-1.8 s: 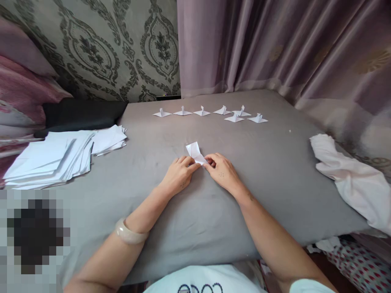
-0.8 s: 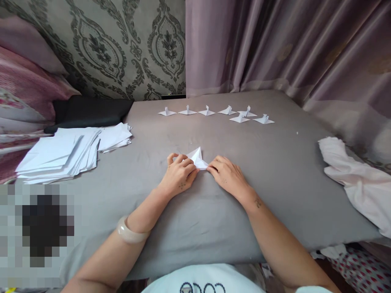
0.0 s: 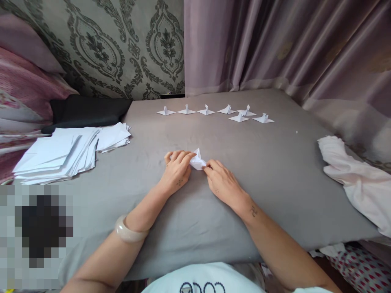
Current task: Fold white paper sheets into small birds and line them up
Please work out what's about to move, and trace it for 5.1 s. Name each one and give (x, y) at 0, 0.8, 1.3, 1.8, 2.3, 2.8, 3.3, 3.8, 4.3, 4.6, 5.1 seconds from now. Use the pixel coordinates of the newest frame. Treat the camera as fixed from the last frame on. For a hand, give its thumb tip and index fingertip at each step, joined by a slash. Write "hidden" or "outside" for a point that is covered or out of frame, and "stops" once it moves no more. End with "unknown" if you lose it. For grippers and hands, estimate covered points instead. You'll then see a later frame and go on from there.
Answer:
folded white paper: (198, 160) (201, 159) (201, 159) (194, 154) (196, 156) (196, 156) (197, 154) stops
left hand: (186, 165)/(196, 156) (196, 171)/(203, 171) (193, 172)/(209, 169) (187, 164)/(194, 158) (196, 168)/(194, 170) (188, 165)/(190, 153) (195, 167)/(197, 167) (196, 170)/(199, 170) (194, 172)/(201, 168) stops
right hand: (209, 172)/(203, 173) (219, 176)/(209, 179) (220, 165)/(213, 166) (209, 161)/(202, 163) (206, 166)/(205, 167) (208, 167)/(201, 167) (211, 173)/(201, 171) (213, 174)/(203, 171) (221, 168)/(212, 169) (221, 166)/(212, 167) (210, 164)/(209, 166)

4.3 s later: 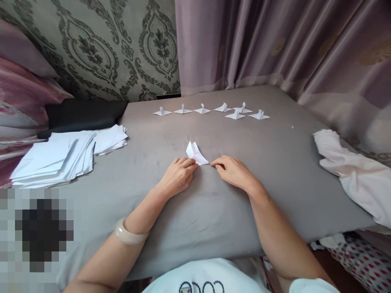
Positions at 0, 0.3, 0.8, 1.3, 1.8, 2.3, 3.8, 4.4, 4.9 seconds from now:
folded white paper: (196, 154) (197, 154) (196, 153) (197, 157) (207, 170) (189, 156) (199, 157) (198, 160) (196, 169)
left hand: (192, 171)/(199, 166) (192, 170)/(200, 167) (192, 169)/(200, 166) (185, 163)/(198, 156) (201, 169)/(203, 171) (181, 152)/(185, 155) (194, 159)/(194, 156) (196, 161)/(196, 160) (195, 162)/(193, 164)
right hand: (219, 165)/(210, 167) (218, 163)/(209, 165) (208, 162)/(206, 164) (202, 167)/(202, 171) (209, 158)/(209, 164) (197, 162)/(203, 157) (204, 157)/(203, 153) (202, 158)/(201, 158) (199, 162)/(197, 161)

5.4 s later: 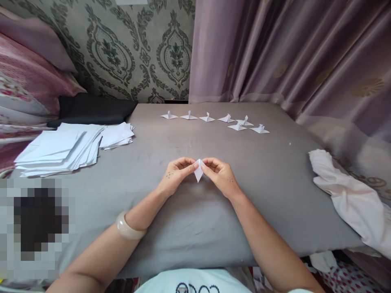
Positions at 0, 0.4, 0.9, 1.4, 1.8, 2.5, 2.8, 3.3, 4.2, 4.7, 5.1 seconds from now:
folded white paper: (199, 170) (202, 172) (200, 161) (200, 160) (199, 161) (198, 166) (198, 167) (199, 169) (203, 169) (199, 164) (198, 164)
left hand: (198, 165)/(197, 166) (203, 171)/(202, 164) (199, 167)/(195, 165) (198, 166)/(197, 165) (198, 165)/(198, 163) (200, 165)/(198, 164) (200, 165)/(198, 164) (201, 165)/(199, 165) (204, 169)/(202, 172) (199, 165)/(198, 170) (196, 159)/(197, 171)
right hand: (201, 166)/(200, 164) (201, 166)/(199, 165) (201, 165)/(201, 164) (202, 165)/(204, 161) (203, 166)/(201, 165) (201, 166)/(199, 166) (201, 166)/(199, 165) (203, 164)/(202, 154) (206, 160)/(206, 160) (201, 164)/(201, 166) (200, 164)/(201, 166)

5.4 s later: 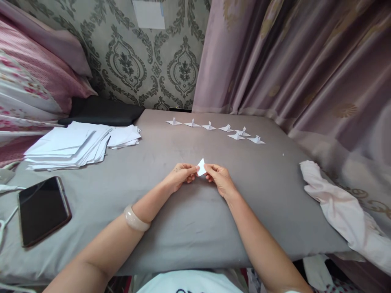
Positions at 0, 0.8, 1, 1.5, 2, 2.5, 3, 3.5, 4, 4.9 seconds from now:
left hand: (202, 167)/(199, 175) (200, 168)/(198, 172) (200, 167)/(197, 171) (201, 165)/(199, 172) (203, 167)/(197, 172) (204, 174)/(200, 175) (198, 165)/(198, 167) (197, 168)/(199, 166) (196, 163)/(197, 165) (196, 164)/(195, 166)
right hand: (204, 165)/(203, 168) (200, 170)/(202, 170) (198, 169)/(201, 169) (204, 162)/(204, 160) (203, 161)/(204, 159) (201, 171)/(201, 169) (206, 167)/(201, 168) (205, 169)/(200, 166) (205, 163)/(204, 167) (203, 162)/(204, 167)

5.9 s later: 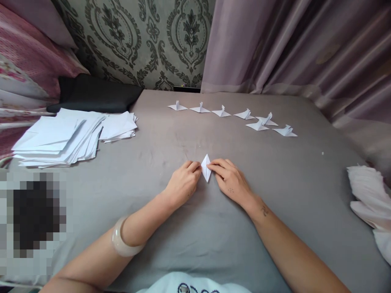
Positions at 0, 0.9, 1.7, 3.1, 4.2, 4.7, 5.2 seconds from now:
left hand: (194, 175)/(201, 175) (205, 167)/(204, 168) (208, 164)/(206, 165) (200, 173)/(203, 171) (201, 168)/(201, 170) (201, 168)/(201, 170) (203, 165)/(201, 169)
right hand: (218, 172)/(204, 168) (220, 163)/(216, 156) (210, 167)/(212, 163) (216, 176)/(209, 173) (211, 168)/(212, 173) stops

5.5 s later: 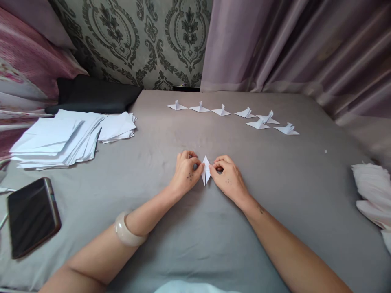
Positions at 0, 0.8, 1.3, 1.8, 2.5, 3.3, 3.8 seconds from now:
left hand: (203, 164)/(202, 168) (203, 165)/(200, 169) (201, 164)/(199, 166) (194, 173)/(204, 172) (191, 177)/(205, 176) (199, 176)/(206, 174) (202, 167)/(201, 168)
right hand: (211, 166)/(213, 173) (211, 167)/(214, 172) (214, 171)/(203, 167) (216, 174)/(203, 168) (218, 179)/(206, 175) stops

